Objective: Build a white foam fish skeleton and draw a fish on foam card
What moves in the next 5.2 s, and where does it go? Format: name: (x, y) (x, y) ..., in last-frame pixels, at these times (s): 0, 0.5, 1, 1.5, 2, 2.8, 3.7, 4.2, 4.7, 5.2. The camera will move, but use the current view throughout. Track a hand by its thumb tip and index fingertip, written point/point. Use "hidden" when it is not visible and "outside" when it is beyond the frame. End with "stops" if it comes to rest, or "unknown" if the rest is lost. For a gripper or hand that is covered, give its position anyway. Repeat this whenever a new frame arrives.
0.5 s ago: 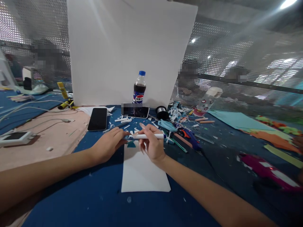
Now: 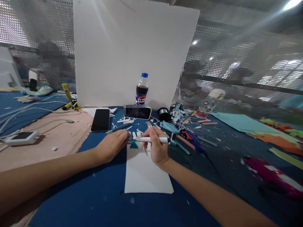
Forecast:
white marker with blue end: (151, 139) (150, 139) (152, 137) (138, 140) (138, 142) (137, 146) (136, 151) (142, 152) stops
gray-blue marker: (118, 128) (118, 128) (118, 128) (118, 128) (118, 128) (118, 128) (118, 128) (118, 128) (117, 120) (117, 121)
left hand: (128, 138)/(130, 140) (127, 140)/(130, 143) (125, 138)/(133, 137) (131, 144)/(126, 145) (130, 145)/(124, 147) (131, 148)/(122, 152) (130, 150)/(125, 155) (116, 125)/(118, 122) (114, 127)/(118, 123) (116, 125)/(116, 117)
right hand: (150, 126)/(144, 138) (148, 127)/(144, 139) (148, 124)/(147, 134) (140, 131)/(140, 138) (142, 137)/(140, 139) (142, 140)/(142, 144) (136, 141)/(138, 147) (139, 134)/(135, 123) (138, 135)/(132, 125) (136, 137)/(132, 132)

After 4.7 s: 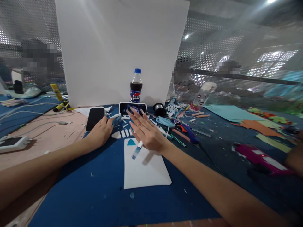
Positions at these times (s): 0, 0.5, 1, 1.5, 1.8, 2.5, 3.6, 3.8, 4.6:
white marker with blue end: (139, 148) (139, 150) (142, 144) (153, 132) (162, 129) (159, 119) hidden hidden (142, 123)
gray-blue marker: (113, 118) (112, 119) (112, 116) (111, 113) (111, 114) (112, 114) (114, 115) (114, 117) (142, 147)
left hand: (111, 126)/(114, 121) (112, 124)/(111, 115) (107, 122)/(108, 119) (106, 121)/(107, 123) (107, 121)/(107, 123) (108, 122)/(108, 124) (108, 123)/(111, 121) (109, 120)/(112, 120) (128, 152)/(130, 148)
right hand: (134, 132)/(128, 122) (133, 134)/(129, 129) (137, 130)/(128, 121) (148, 124)/(143, 130) (151, 122)/(148, 119) (148, 116)/(149, 115) (140, 133)/(133, 112) (138, 137)/(133, 112) (133, 150)/(127, 124)

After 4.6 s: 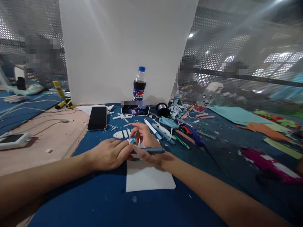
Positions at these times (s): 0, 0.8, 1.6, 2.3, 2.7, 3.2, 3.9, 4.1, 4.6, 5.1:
gray-blue marker: (148, 150) (147, 139) (151, 127) (150, 132) stops
left hand: (130, 153)/(133, 149) (129, 145)/(125, 149) (138, 204)/(142, 177) (133, 196)/(137, 181) (135, 194)/(137, 181) (135, 197)/(138, 181) (134, 199)/(141, 182) (133, 199)/(140, 182) stops
right hand: (137, 153)/(131, 125) (136, 134)/(129, 130) (136, 123)/(143, 128) (135, 134)/(146, 138) stops

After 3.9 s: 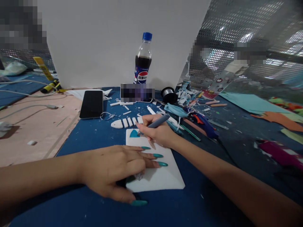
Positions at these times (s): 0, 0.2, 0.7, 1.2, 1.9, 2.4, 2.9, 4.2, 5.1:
gray-blue marker: (155, 123) (155, 123) (155, 124) (155, 124) (159, 118) (162, 119) (154, 123) (147, 131) (117, 107)
left hand: (136, 204)/(145, 183) (135, 204)/(143, 183) (136, 205)/(141, 184) (135, 202)/(141, 184) (136, 189)/(142, 167) (125, 129)/(126, 132) (125, 129)/(130, 130) (122, 127)/(124, 133) (113, 111)/(114, 100)
right hand: (136, 125)/(152, 130) (136, 125)/(152, 130) (136, 125)/(153, 130) (137, 125)/(152, 130) (140, 117)/(153, 123) (163, 103)/(155, 119) (143, 115)/(149, 119) (151, 128)/(163, 138) (161, 120)/(154, 114)

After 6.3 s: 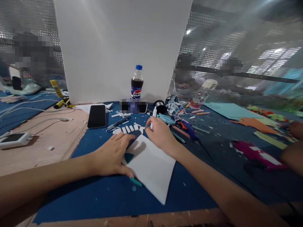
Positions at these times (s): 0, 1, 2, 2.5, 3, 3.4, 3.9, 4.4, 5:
white foam card: (149, 166) (146, 151) (143, 140) (145, 140) (142, 136) stops
white marker with blue end: (154, 117) (158, 111) (168, 121) (159, 125) (155, 125) (151, 128) (149, 127) stops
left hand: (136, 180)/(135, 139) (133, 175)/(139, 135) (133, 150)/(130, 134) (133, 150)/(129, 132) (132, 146)/(130, 130) (130, 148)/(127, 128) stops
right hand: (150, 128)/(148, 126) (154, 111)/(157, 105) (159, 110)/(155, 119) (144, 120)/(151, 126) (143, 119)/(146, 129) (136, 128)/(146, 133) (132, 129)/(144, 133) stops

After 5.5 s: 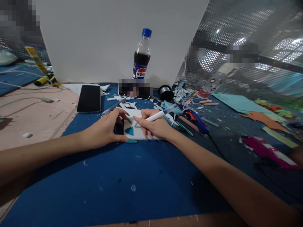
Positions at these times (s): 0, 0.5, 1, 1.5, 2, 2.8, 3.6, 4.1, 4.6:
right hand: (133, 118)/(148, 124) (134, 119)/(148, 124) (134, 121)/(148, 125) (134, 122)/(149, 126) (133, 125)/(148, 127) (134, 126)/(149, 130) (134, 118)/(150, 124) stops

